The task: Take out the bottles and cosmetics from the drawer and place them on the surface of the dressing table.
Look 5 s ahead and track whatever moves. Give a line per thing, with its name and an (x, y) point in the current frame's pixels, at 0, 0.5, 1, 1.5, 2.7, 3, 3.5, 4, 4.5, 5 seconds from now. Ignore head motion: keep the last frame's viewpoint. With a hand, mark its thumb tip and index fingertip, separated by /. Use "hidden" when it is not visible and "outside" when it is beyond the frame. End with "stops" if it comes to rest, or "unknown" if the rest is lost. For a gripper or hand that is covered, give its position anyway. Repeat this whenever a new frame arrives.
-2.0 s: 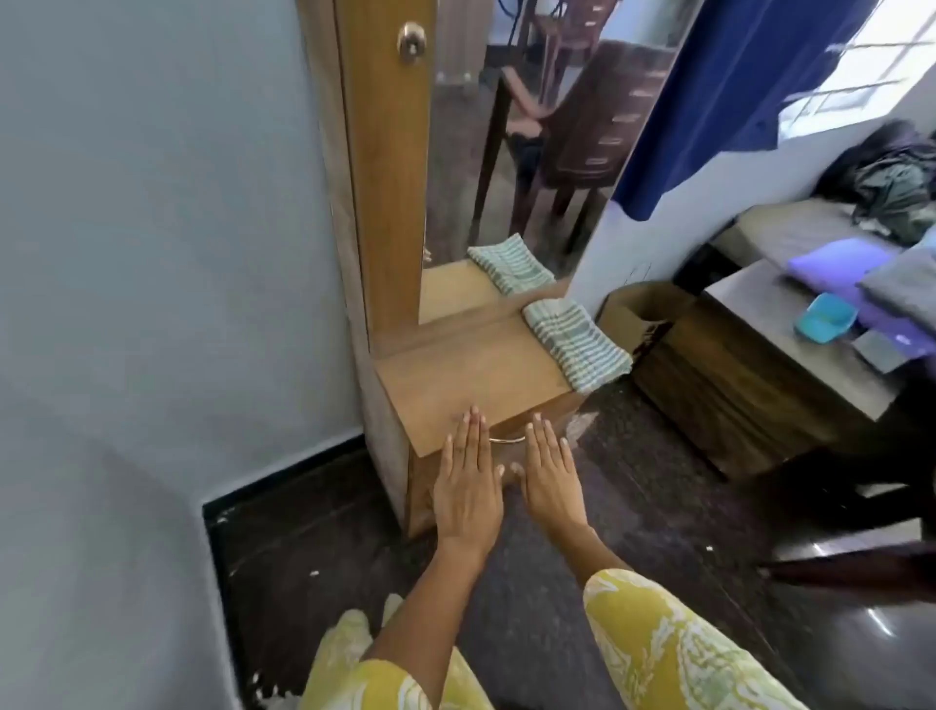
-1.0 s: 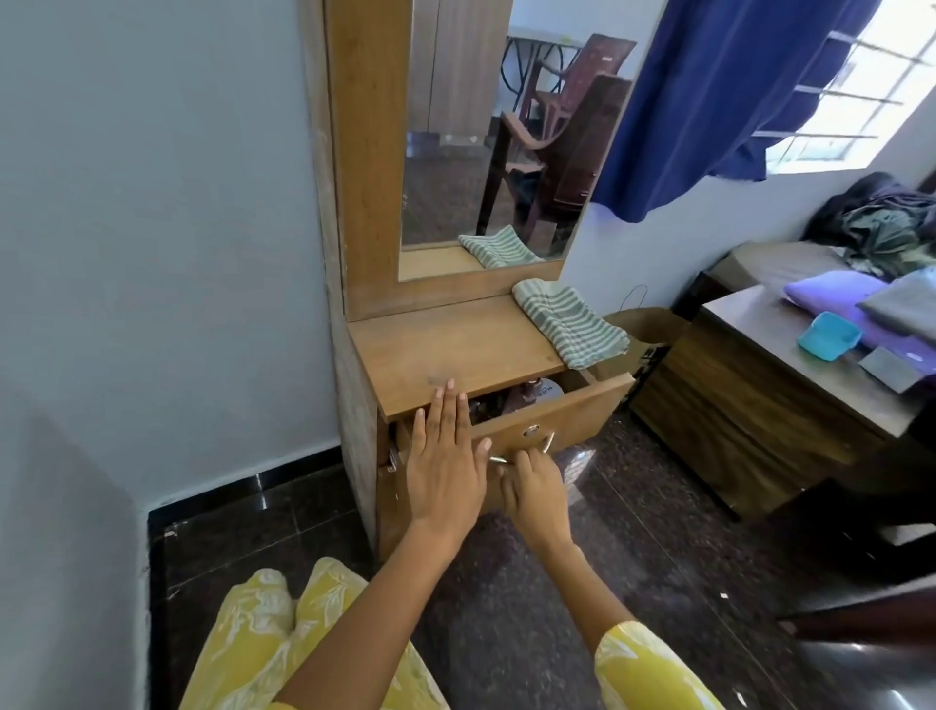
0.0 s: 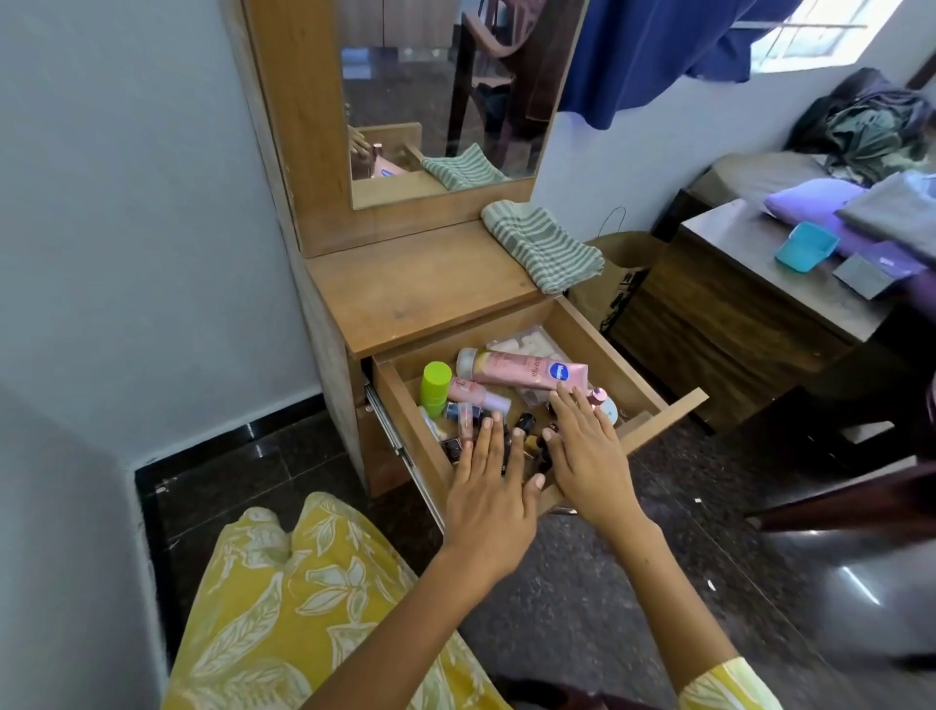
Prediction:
lime green bottle: (434, 386) (445, 374) (438, 347) (342, 260) (334, 242) stops
pink bottle with white cap: (477, 394) (477, 394) (477, 394) (477, 394) (433, 385) (460, 347) (429, 292) (396, 257) (370, 226) (367, 226)
left hand: (536, 460)/(512, 452) (442, 402)/(442, 380) (443, 384)/(425, 340) (368, 289)/(336, 263) (400, 364)/(388, 310) (392, 375)/(389, 313) (390, 379)/(387, 312) (396, 374)/(386, 308) (391, 373)/(384, 320) (388, 388)/(386, 318)
right hand: (550, 428)/(552, 387) (457, 401)/(456, 363) (430, 364)/(444, 332) (455, 350)/(452, 349) (438, 377)/(442, 376) (452, 352)/(460, 329) (435, 308)/(456, 287) (412, 282)/(424, 257) (362, 258)/(384, 244) (429, 303)/(428, 285)

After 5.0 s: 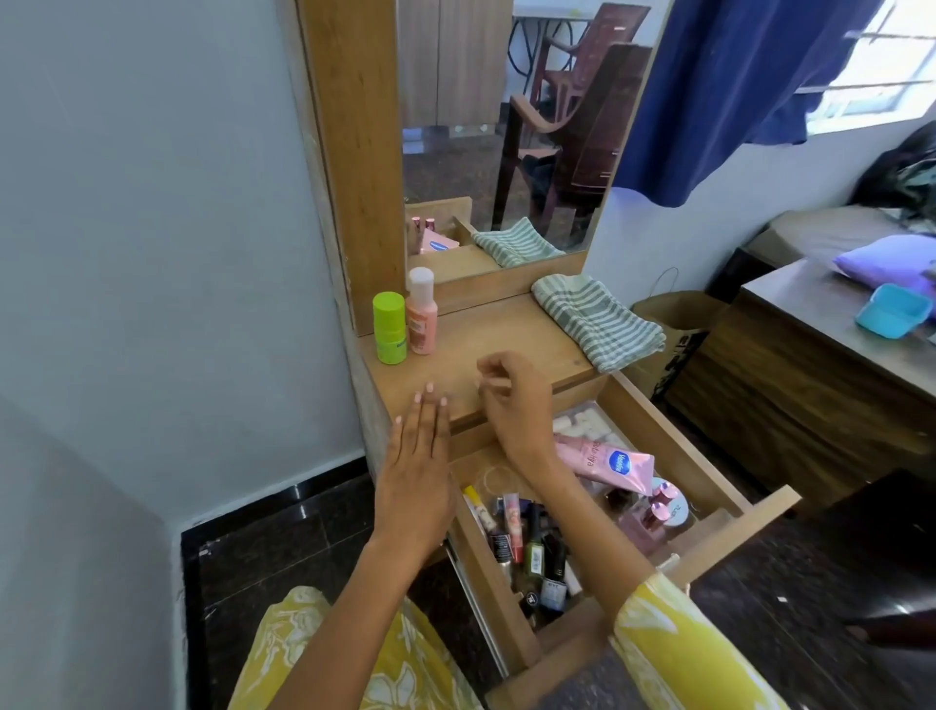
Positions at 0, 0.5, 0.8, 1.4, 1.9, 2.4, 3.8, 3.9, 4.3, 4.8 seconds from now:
pink perfume bottle: (646, 526) (648, 526) (649, 527) (631, 512) (496, 368) (453, 331) (447, 316) stops
clear perfume bottle: (660, 499) (660, 499) (660, 499) (660, 499) (660, 499) (660, 499) (650, 507) (649, 509) (626, 483) (491, 329)
left hand: (437, 476)/(437, 402) (463, 462)/(446, 401) stops
right hand: (481, 388)/(481, 369) (620, 511)/(618, 487) (645, 526)/(672, 513) (618, 492)/(649, 484) (486, 360)/(505, 347) (450, 333)/(466, 328) (645, 510)/(664, 491) (645, 505)/(659, 495) (614, 483)/(635, 469) (485, 338)/(499, 327)

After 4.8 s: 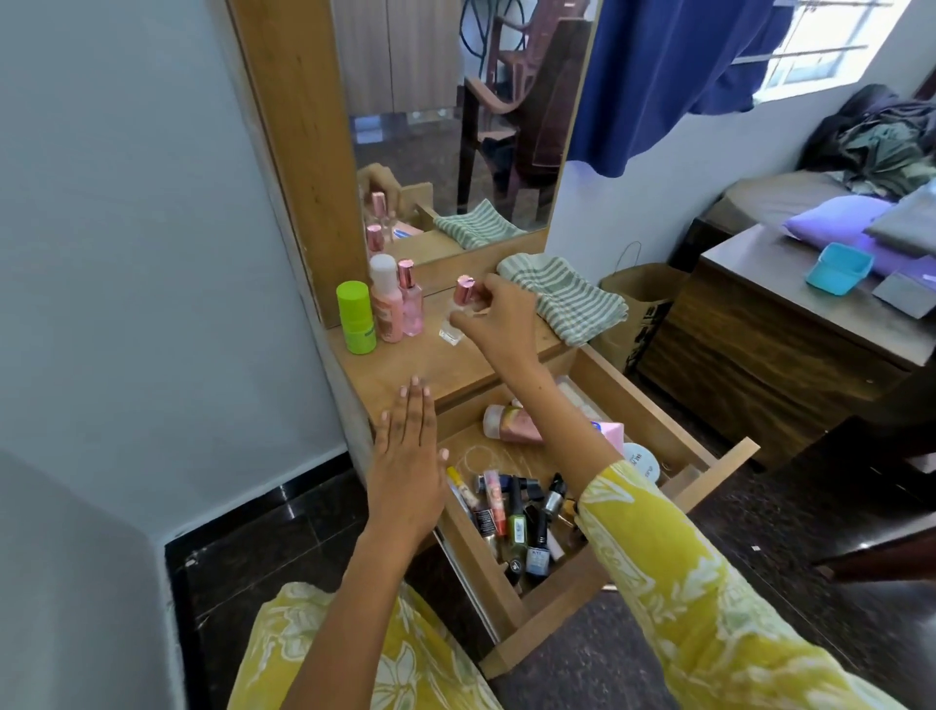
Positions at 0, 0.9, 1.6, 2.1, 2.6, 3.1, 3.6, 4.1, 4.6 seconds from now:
clear perfume bottle: (458, 310) (428, 289) stops
pink Vaseline tube: (534, 427) (534, 427) (530, 441) (507, 412) (440, 311) (481, 293) (477, 263) (457, 243) (457, 245)
left hand: (443, 439)/(417, 382) (441, 436)/(415, 379) (451, 439)/(420, 380) (486, 449)/(470, 396) (456, 370)/(417, 339) (446, 379)/(441, 313) (434, 411)/(421, 362) (431, 416)/(421, 362) (426, 430)/(414, 374)
right hand: (453, 320)/(466, 308) (467, 331)/(460, 301) (547, 445)/(538, 423) (513, 396)/(525, 392) (445, 373)/(461, 353) (450, 348)/(482, 316) (457, 320)/(487, 294) (449, 306)/(469, 291) (480, 455)/(471, 447)

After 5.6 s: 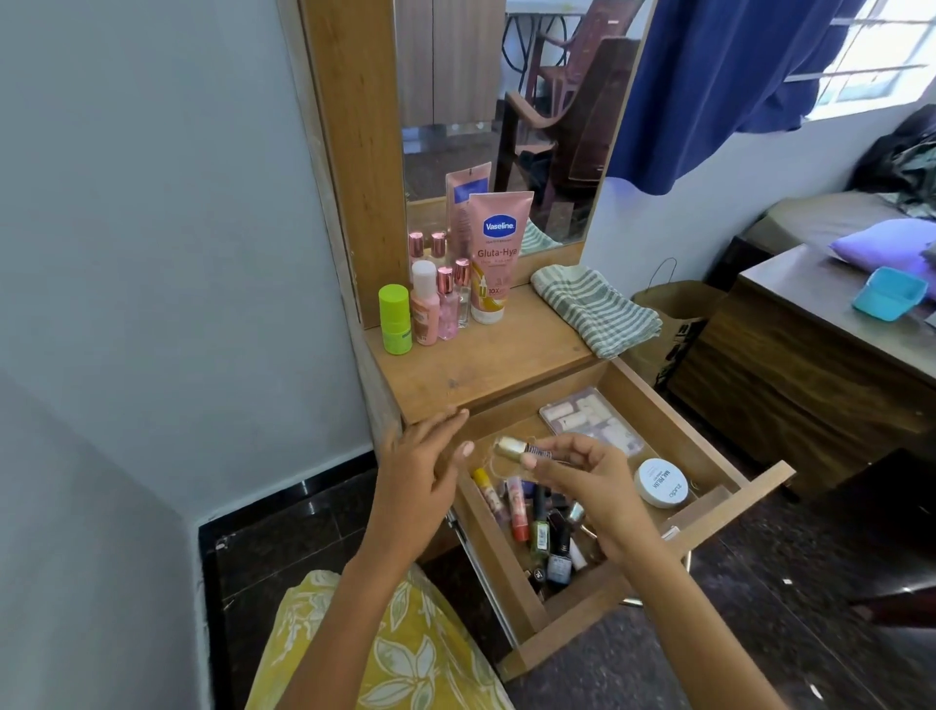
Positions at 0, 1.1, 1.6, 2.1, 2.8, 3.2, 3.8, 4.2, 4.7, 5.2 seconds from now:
glitter nail polish with patterned cap: (519, 449) (399, 356) stops
green nail polish: (541, 531) (541, 531) (523, 477) (503, 416) (425, 342) stops
black nail polish bottle with pale label: (559, 562) (559, 562) (559, 562) (559, 562) (559, 562) (559, 562) (553, 569) (512, 434) (453, 348) (445, 340)
left hand: (472, 436)/(468, 405) (415, 371)/(396, 358) (414, 370)/(394, 358) (414, 372)/(395, 359) (414, 371)/(394, 358) (412, 395)/(401, 378) (455, 434)/(439, 407) stops
right hand: (526, 465)/(531, 449) (508, 438)/(507, 432) (534, 517)/(542, 499) (502, 439)/(510, 420) (433, 371)/(436, 346) (504, 439)/(506, 438) (569, 537)/(543, 536) (516, 442)/(513, 426) (457, 351)/(455, 334) (509, 405)/(498, 398)

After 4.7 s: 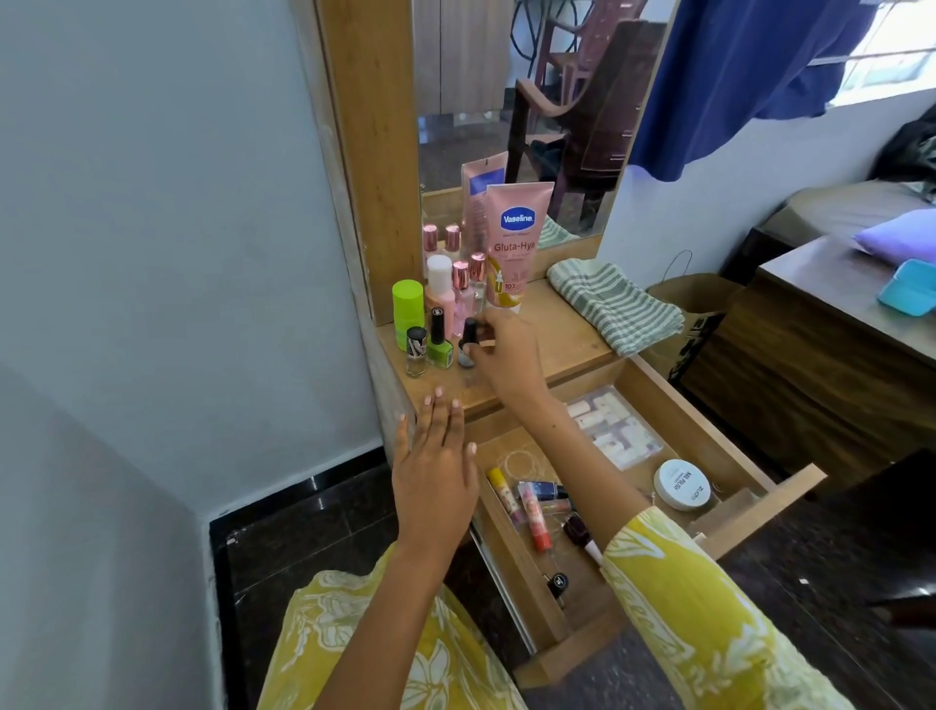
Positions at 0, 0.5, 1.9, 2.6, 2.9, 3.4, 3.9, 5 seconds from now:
pale pink nail polish with black cap: (632, 545) (632, 545) (497, 358) (480, 328) stops
dark red nail polish with white cap: (590, 544) (590, 544) (590, 544) (590, 544) (590, 544) (565, 529) (527, 340) (502, 321)
right hand: (472, 349)/(470, 331) (526, 405)/(515, 398) (496, 358)/(502, 329) (499, 364)/(499, 329) (555, 450)/(545, 443) (575, 523)/(553, 513) (521, 354)/(523, 335) (613, 519)/(590, 496)

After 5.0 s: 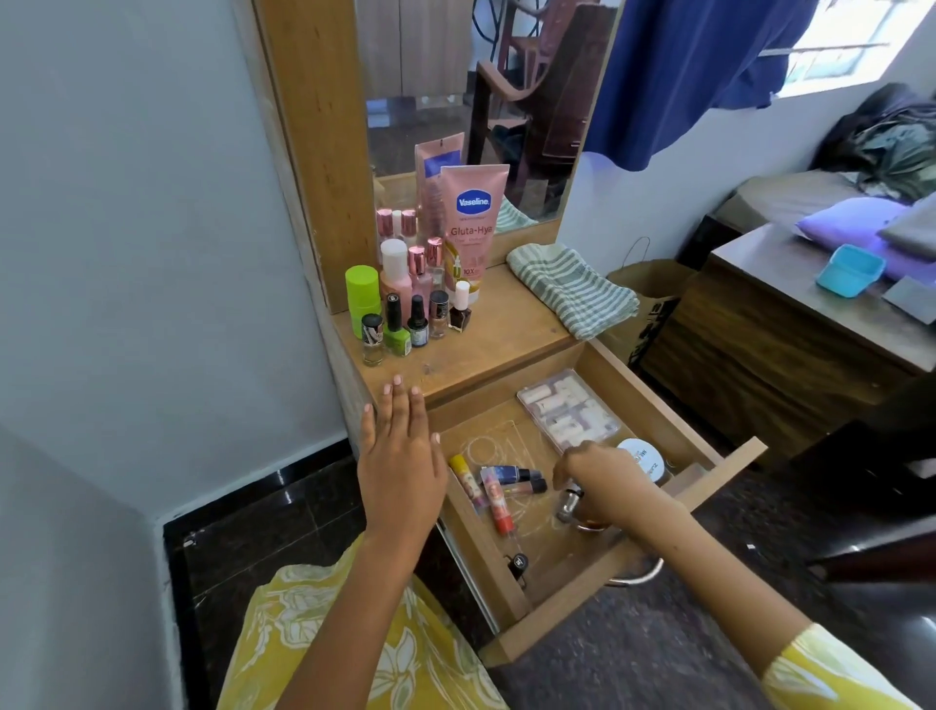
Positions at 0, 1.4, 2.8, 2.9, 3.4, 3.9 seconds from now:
silver nail polish with black cap: (569, 502) (482, 308) stops
pink lip balm tube with red cap: (497, 501) (497, 501) (491, 454) (508, 481) (525, 501) (551, 532)
beige makeup bottle with black cap: (518, 565) (518, 565) (518, 565) (518, 565) (521, 568) (471, 439)
left hand: (428, 434)/(408, 391) (428, 437)/(410, 392) (447, 448)/(438, 400) (439, 446)/(424, 397) (443, 438)/(423, 388) (494, 471)/(469, 415)
right hand: (574, 499)/(552, 478) (482, 330)/(485, 317) (501, 456)/(505, 446) (517, 485)/(516, 472) (528, 588)/(507, 560) (470, 440)/(472, 432)

